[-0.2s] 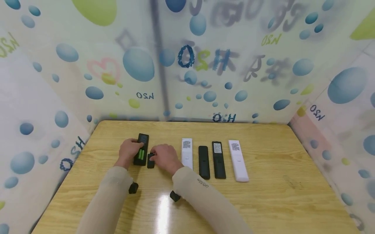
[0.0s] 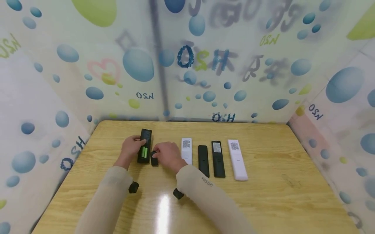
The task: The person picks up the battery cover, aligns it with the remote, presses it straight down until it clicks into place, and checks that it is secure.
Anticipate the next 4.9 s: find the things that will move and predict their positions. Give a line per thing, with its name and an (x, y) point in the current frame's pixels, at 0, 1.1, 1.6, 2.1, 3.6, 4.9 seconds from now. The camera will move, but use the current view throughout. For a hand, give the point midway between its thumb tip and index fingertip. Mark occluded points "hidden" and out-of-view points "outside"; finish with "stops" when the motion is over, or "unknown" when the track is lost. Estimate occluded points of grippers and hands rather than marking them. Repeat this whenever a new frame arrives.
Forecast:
long black remote control: (145, 146) (168, 148) (173, 150) stops
small black battery cover: (155, 159) (182, 153) (185, 155) (183, 157) (173, 159) (174, 161)
left hand: (140, 138) (163, 140) (167, 143) stops
right hand: (149, 154) (178, 149) (181, 151) (179, 153) (169, 154) (173, 153)

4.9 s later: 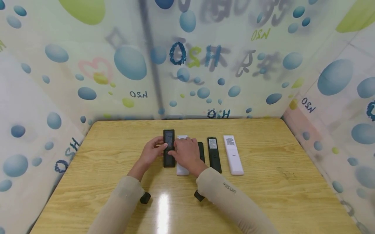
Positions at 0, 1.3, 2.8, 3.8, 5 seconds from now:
long black remote control: (169, 148) (169, 148) (169, 148) (169, 149) (165, 158)
left hand: (163, 140) (163, 140) (163, 142) (163, 141) (160, 150)
right hand: (168, 151) (169, 151) (169, 151) (169, 154) (178, 150)

